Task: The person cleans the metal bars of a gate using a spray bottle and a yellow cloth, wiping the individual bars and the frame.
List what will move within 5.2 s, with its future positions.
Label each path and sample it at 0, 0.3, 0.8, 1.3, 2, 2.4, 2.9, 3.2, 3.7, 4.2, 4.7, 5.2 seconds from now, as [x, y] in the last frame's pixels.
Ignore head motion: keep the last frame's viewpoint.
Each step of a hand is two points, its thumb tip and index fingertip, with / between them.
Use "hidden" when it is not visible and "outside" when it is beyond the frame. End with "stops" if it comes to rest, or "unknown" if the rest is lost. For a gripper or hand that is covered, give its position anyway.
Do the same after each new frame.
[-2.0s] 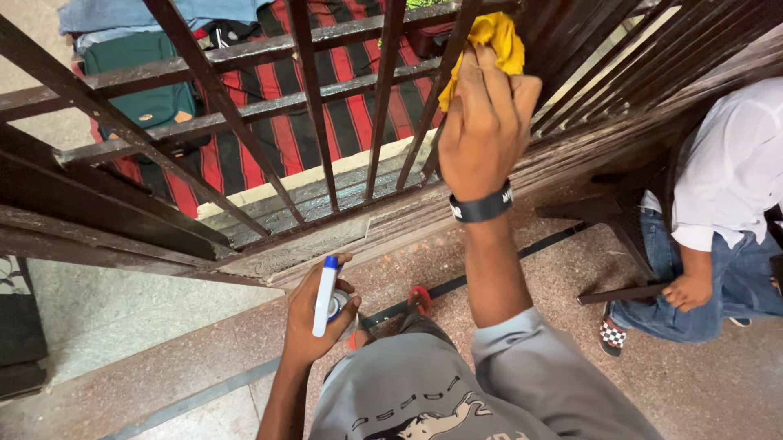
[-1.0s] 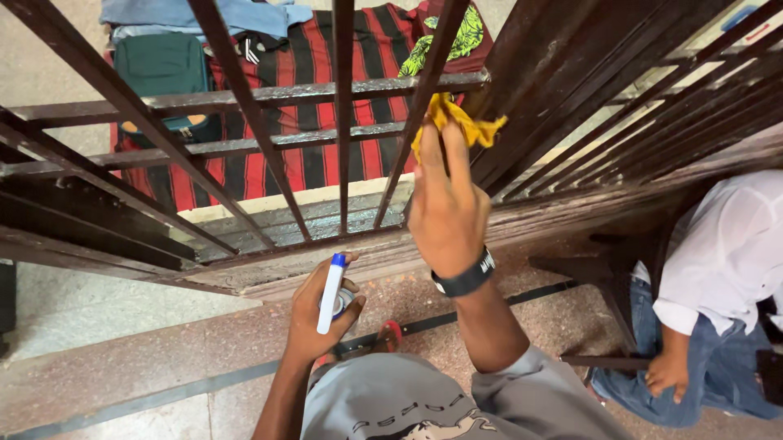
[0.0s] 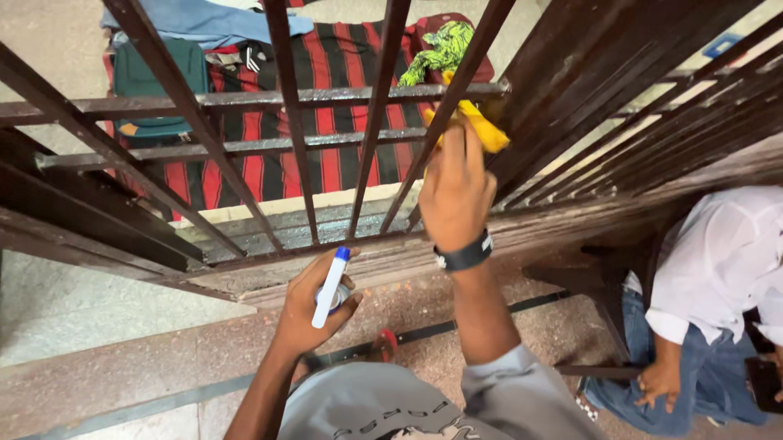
yellow cloth: [471, 120] [473, 146] [424, 128] [418, 146] [418, 142] [417, 141] [429, 126] [447, 132] [440, 122] [435, 127] [418, 140] [379, 130]
white spray bottle with blue nozzle: [332, 290] [316, 291] [315, 291] [316, 294] [318, 295] [316, 294] [313, 288] [314, 294] [321, 290] [323, 292] [319, 293] [317, 295]
left hand: [358, 294]/[353, 248] [344, 298]/[337, 250] [342, 302]/[338, 254] [342, 303]/[339, 256] [343, 303]/[338, 257] [342, 304]/[339, 255] [339, 296]/[334, 248] [339, 300]/[334, 252] [344, 302]/[342, 255] [346, 303]/[346, 255] [343, 303]/[339, 253] [339, 304]/[337, 256]
right hand: [442, 149]/[449, 117] [449, 161]/[456, 129] [406, 156]/[408, 118] [402, 177]/[414, 135] [422, 153]/[422, 121] [419, 154]/[414, 125] [371, 187]/[425, 129] [425, 161]/[428, 120] [431, 146]/[427, 126] [420, 159]/[416, 123] [401, 165]/[411, 134] [350, 150]/[354, 116]

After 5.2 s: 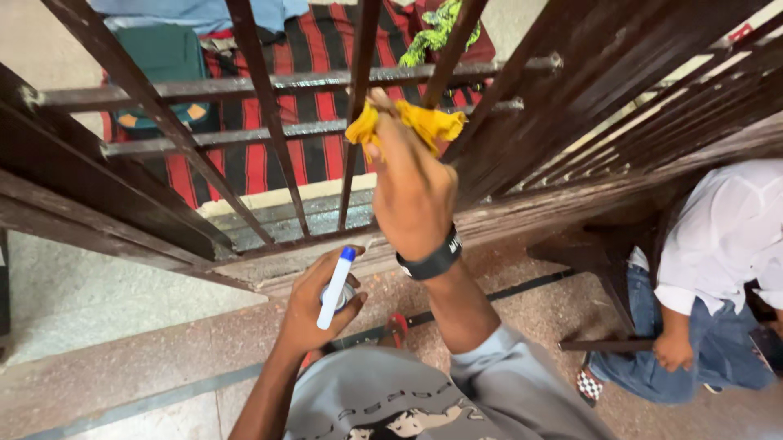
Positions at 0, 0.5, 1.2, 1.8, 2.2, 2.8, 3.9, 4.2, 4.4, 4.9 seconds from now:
yellow cloth: [407, 123] [420, 131] [403, 133] [382, 156] [376, 137] [420, 141] [414, 157] [421, 116] [404, 125] [392, 145]
left hand: [360, 298]/[357, 250] [360, 299]/[356, 251] [362, 301]/[360, 254] [357, 303]/[353, 257] [352, 304]/[349, 255] [352, 309]/[351, 270] [352, 306]/[348, 258] stops
right hand: [378, 144]/[383, 109] [385, 150]/[388, 115] [408, 169]/[385, 128] [397, 180]/[375, 139] [368, 152]/[350, 121] [408, 165]/[404, 120] [426, 163]/[439, 131] [424, 154]/[427, 114] [402, 144]/[402, 113] [391, 146]/[403, 124]

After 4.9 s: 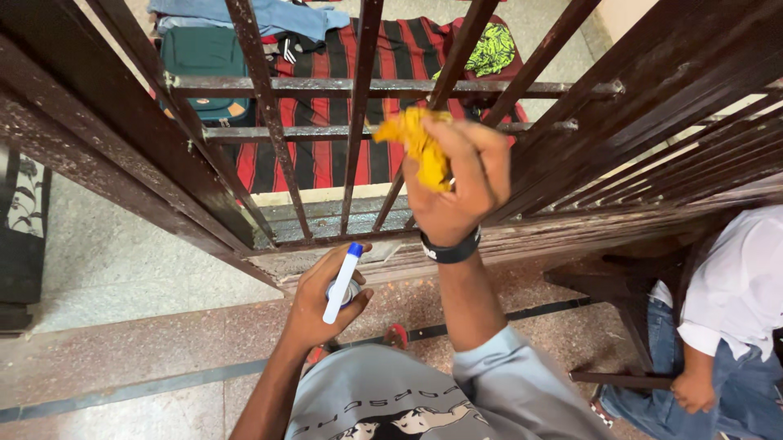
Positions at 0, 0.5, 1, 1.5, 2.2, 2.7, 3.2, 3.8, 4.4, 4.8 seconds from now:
yellow cloth: [418, 142] [422, 121] [418, 115] [421, 125] [413, 132] [475, 114] [485, 104] [461, 105] [447, 128] [455, 106]
white spray bottle with blue nozzle: [343, 286] [344, 284] [340, 267] [336, 262] [366, 278] [356, 273] [334, 269] stops
left hand: [368, 296]/[365, 248] [368, 295]/[367, 247] [369, 275]/[367, 225] [373, 273]/[368, 221] [398, 290]/[400, 240] [386, 286]/[387, 237] [365, 278]/[362, 230] [360, 278]/[354, 229] [363, 279]/[360, 232] [363, 280]/[362, 232]
right hand: [417, 143]/[432, 121] [425, 125]/[436, 112] [415, 121]/[432, 104] [417, 127]/[438, 116] [418, 131]/[430, 121] [477, 119]/[494, 90] [483, 107]/[505, 77] [464, 114]/[485, 105] [448, 138]/[463, 124] [461, 112]/[476, 98]

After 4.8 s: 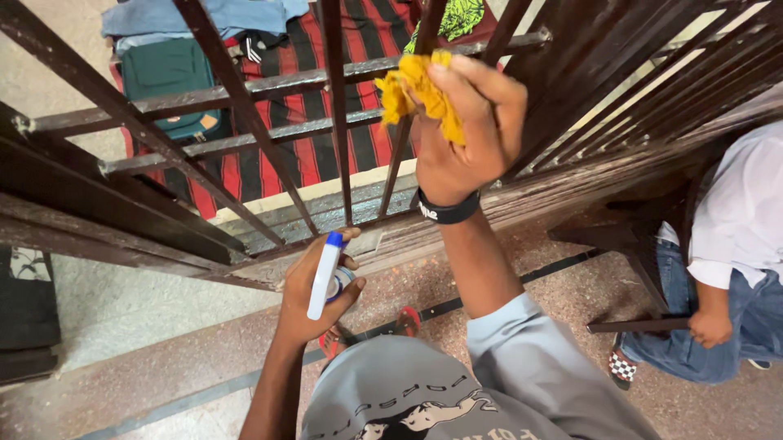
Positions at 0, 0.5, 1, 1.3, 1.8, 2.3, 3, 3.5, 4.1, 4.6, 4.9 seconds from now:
yellow cloth: [420, 93] [479, 86] [456, 117] [459, 116] [473, 78] [499, 52] [497, 79] [501, 91] [505, 87] [506, 77] [501, 84]
white spray bottle with blue nozzle: [327, 277] [336, 252] [400, 175] [407, 173] [405, 170] [398, 171] [404, 174] [419, 177] [423, 173] [424, 170] [427, 167]
left hand: [360, 282]/[350, 234] [370, 260]/[362, 206] [411, 199]/[398, 132] [422, 196]/[407, 132] [415, 192]/[409, 123] [404, 182]/[401, 118] [410, 196]/[403, 139] [422, 206]/[415, 145] [423, 196]/[420, 135] stops
right hand: [428, 98]/[439, 81] [481, 94]/[500, 72] [458, 112]/[464, 98] [457, 119]/[468, 103] [474, 77]/[497, 61] [505, 69]/[538, 14] [515, 65]/[511, 42] [504, 89]/[544, 39] [496, 82]/[533, 40] [529, 70]/[545, 38] [499, 84]/[538, 59]

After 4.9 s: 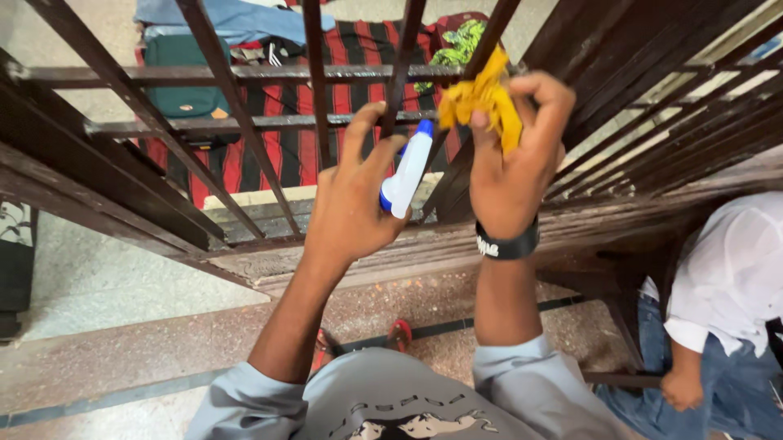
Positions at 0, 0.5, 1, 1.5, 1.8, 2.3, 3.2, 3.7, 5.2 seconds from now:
yellow cloth: [482, 100] [512, 117] [494, 147] [480, 160] [584, 76] [555, 116] [467, 163] [450, 186] [423, 220]
left hand: [401, 198]/[405, 139] [401, 202]/[400, 146] [403, 203]/[406, 148] [403, 192]/[406, 143] [392, 191]/[395, 144] [394, 202]/[396, 152] [394, 202]/[396, 148] stops
right hand: [480, 100]/[518, 82] [510, 107]/[537, 94] [488, 149]/[497, 135] [482, 158]/[490, 148] [570, 88]/[588, 71] [549, 123]/[563, 108] [459, 166]/[470, 154] [446, 192]/[452, 177] [424, 236]/[427, 206]

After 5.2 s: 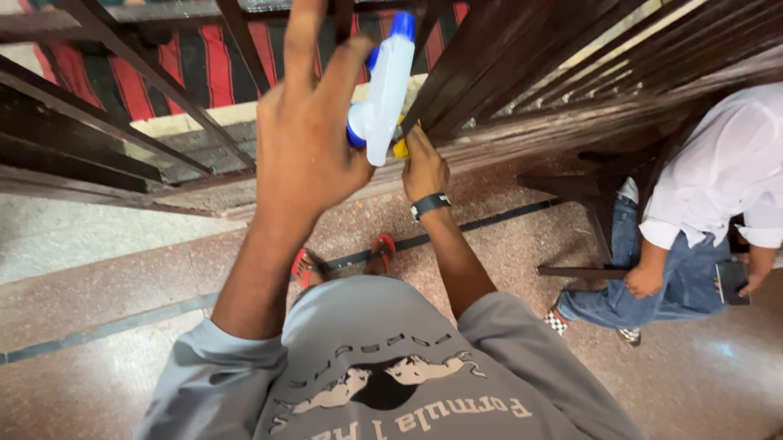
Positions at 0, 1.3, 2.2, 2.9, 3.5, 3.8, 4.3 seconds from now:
yellow cloth: [404, 142] [387, 133] [368, 140] [389, 137] [362, 154] [359, 166] [354, 158]
white spray bottle with blue nozzle: [383, 95] [327, 220] [334, 220] [338, 219] [329, 224] stops
left hand: [374, 109]/[364, 48] [334, 237]/[319, 195] [342, 243]/[336, 219] [342, 239]/[338, 196] [336, 244]/[329, 198] [337, 246]/[330, 204] [331, 247]/[324, 205]
right hand: [406, 160]/[407, 125] [393, 164]/[382, 119] [374, 170]/[362, 128] [383, 159]/[375, 121] [352, 169]/[350, 131] [370, 179]/[354, 141] [368, 177]/[347, 137]

